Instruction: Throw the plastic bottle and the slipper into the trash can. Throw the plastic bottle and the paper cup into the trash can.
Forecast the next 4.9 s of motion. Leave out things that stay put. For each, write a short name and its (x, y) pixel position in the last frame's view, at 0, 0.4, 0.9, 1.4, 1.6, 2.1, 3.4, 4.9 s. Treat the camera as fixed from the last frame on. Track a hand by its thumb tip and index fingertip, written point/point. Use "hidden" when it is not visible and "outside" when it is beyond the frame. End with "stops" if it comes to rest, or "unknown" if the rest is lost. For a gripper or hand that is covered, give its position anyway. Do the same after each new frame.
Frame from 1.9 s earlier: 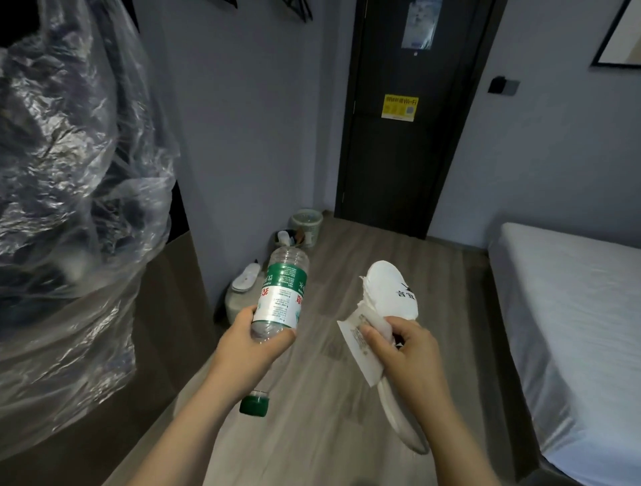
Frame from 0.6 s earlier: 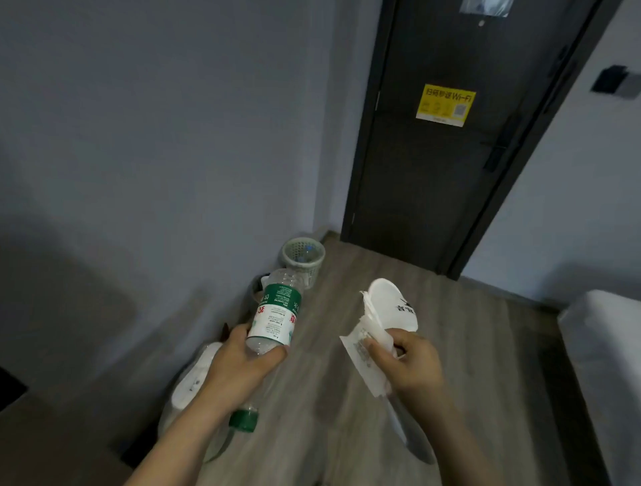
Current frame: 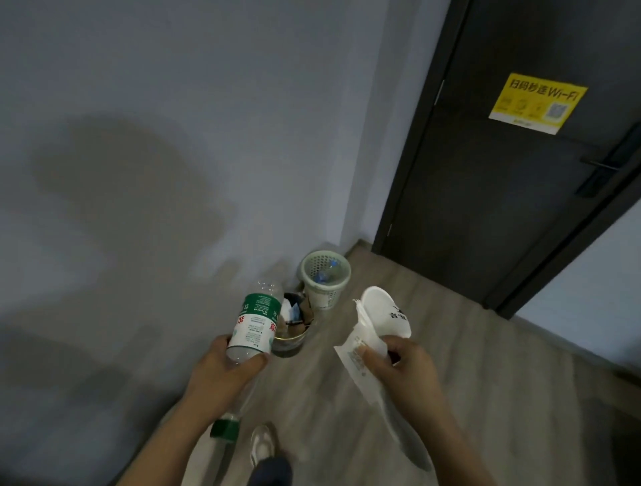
green-label plastic water bottle: (249, 347) (258, 256) (252, 248) (258, 265) (263, 277) (265, 294) (330, 242) hidden
white disposable slipper: (393, 356) (330, 231) (310, 223) (301, 239) (297, 254) (285, 278) (312, 272) hidden
crumpled white tissue: (364, 323) (324, 245) (302, 247) (293, 264) (290, 277) hidden hidden hidden
small flat white packet: (359, 365) (322, 270) (304, 263) (300, 276) (296, 287) (278, 304) hidden hidden
left hand: (264, 356)/(244, 340) (269, 261)/(254, 257) (261, 255)/(244, 254) (267, 274)/(249, 276) (272, 285)/(255, 288) (272, 303)/(259, 304) (325, 251)/(322, 247) outside
right hand: (360, 348)/(362, 360) (323, 260)/(329, 271) (303, 257)/(308, 261) (297, 271)/(307, 269) (295, 283)/(302, 281) (288, 299)/(292, 296) (352, 267)/(353, 266) outside

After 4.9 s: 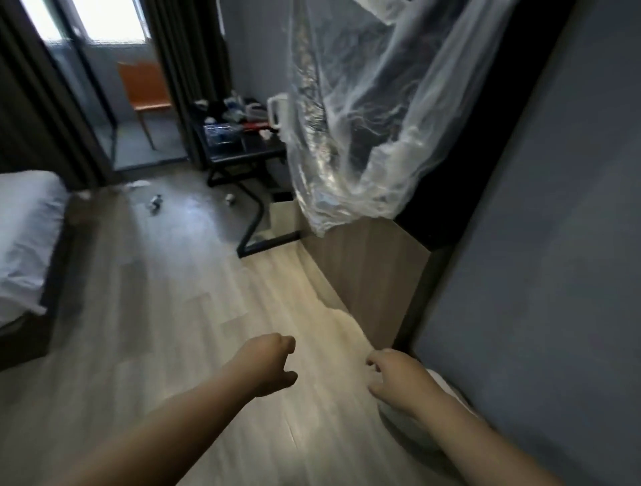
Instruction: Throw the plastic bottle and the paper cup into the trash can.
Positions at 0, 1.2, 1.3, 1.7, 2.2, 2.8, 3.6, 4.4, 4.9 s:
left hand: (298, 369)/(293, 345) (146, 198)/(140, 195) (132, 186)/(128, 184) (113, 165)/(111, 163) (113, 136)/(110, 136) (110, 124)/(111, 125) (132, 115)/(133, 116) (139, 117)/(142, 118) (163, 148)/(165, 149)
right hand: (366, 379)/(363, 357) (188, 188)/(186, 183) (177, 179)/(177, 175) (153, 163)/(156, 162) (147, 141)/(150, 141) (141, 130)/(145, 131) (156, 120)/(160, 122) (157, 123)/(163, 126) (181, 153)/(186, 156)

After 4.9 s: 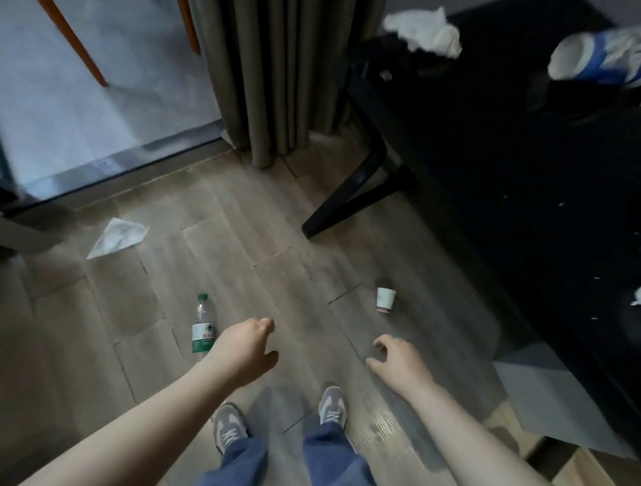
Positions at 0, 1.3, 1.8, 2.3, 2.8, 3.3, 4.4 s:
white paper cup: (386, 300) (354, 289) (273, 279) (205, 260) (201, 252) (202, 253) (269, 263)
clear plastic wrapper: (118, 238) (118, 238) (118, 238) (118, 238) (118, 238) (115, 237) (230, 275)
left hand: (279, 345)/(274, 322) (306, 303)/(307, 290) (231, 295)/(227, 285) (166, 288)/(156, 282) (155, 270)/(142, 263) (149, 252)/(140, 245) (240, 296)/(241, 278)
right hand: (366, 359)/(373, 346) (348, 297)/(361, 292) (272, 288)/(279, 276) (205, 268)/(210, 249) (197, 261)/(207, 245) (197, 261)/(207, 245) (266, 271)/(272, 263)

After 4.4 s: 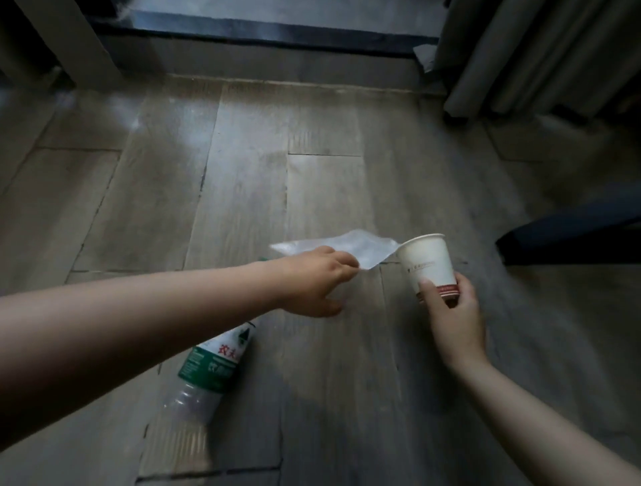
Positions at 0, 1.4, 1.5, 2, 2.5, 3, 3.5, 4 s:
green-label plastic water bottle: (224, 343) (222, 330) (226, 327) (224, 394) hidden hidden hidden hidden
white paper cup: (430, 268) (350, 266) (352, 265) (442, 339) hidden hidden hidden hidden
clear plastic wrapper: (343, 248) (312, 278) (312, 274) (398, 314) hidden hidden hidden hidden
left hand: (344, 303)/(361, 266) (248, 332)/(243, 268) (251, 330)/(248, 268) (262, 389)/(212, 301) unknown
right hand: (423, 279)/(436, 272) (326, 293)/(377, 242) (334, 288)/(374, 246) (396, 357)/(444, 355) unknown

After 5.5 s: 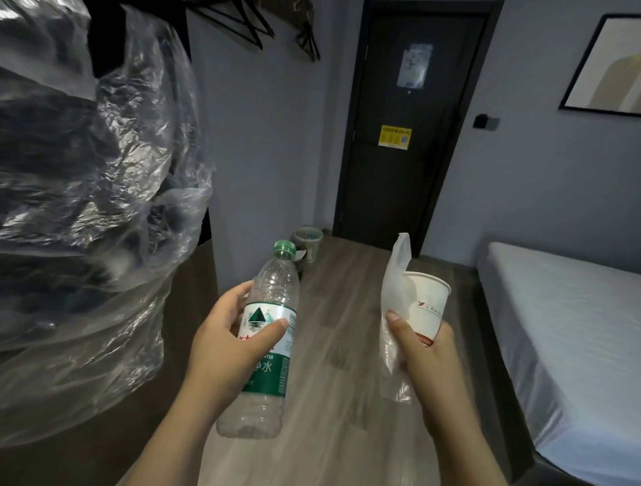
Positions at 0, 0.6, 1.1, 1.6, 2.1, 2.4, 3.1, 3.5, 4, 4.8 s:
green-label plastic water bottle: (265, 339) (308, 221) (292, 188) (293, 177) (295, 174) (292, 175) (285, 207) (280, 231) (282, 233) (312, 218)
white paper cup: (422, 307) (397, 210) (353, 175) (338, 168) (329, 164) (320, 168) (307, 207) (296, 230) (287, 235) hidden
clear plastic wrapper: (396, 311) (383, 210) (343, 174) (331, 166) (324, 162) (314, 166) (304, 208) (291, 231) (288, 238) hidden
left hand: (288, 324)/(260, 282) (318, 214)/(302, 196) (297, 182)/(286, 171) (296, 175)/(289, 165) (297, 170)/(290, 164) (295, 172)/(288, 168) (289, 205)/(282, 204) (284, 229)/(275, 229) (285, 232)/(278, 232) (314, 217)/(308, 217)
right hand: (386, 316)/(398, 315) (381, 217)/(387, 221) (343, 178)/(351, 182) (332, 170)/(334, 175) (326, 166)/(328, 167) (318, 170)/(320, 170) (307, 209)/(309, 211) (297, 232)/(298, 231) (296, 237)/(296, 237) (329, 223)/(330, 223)

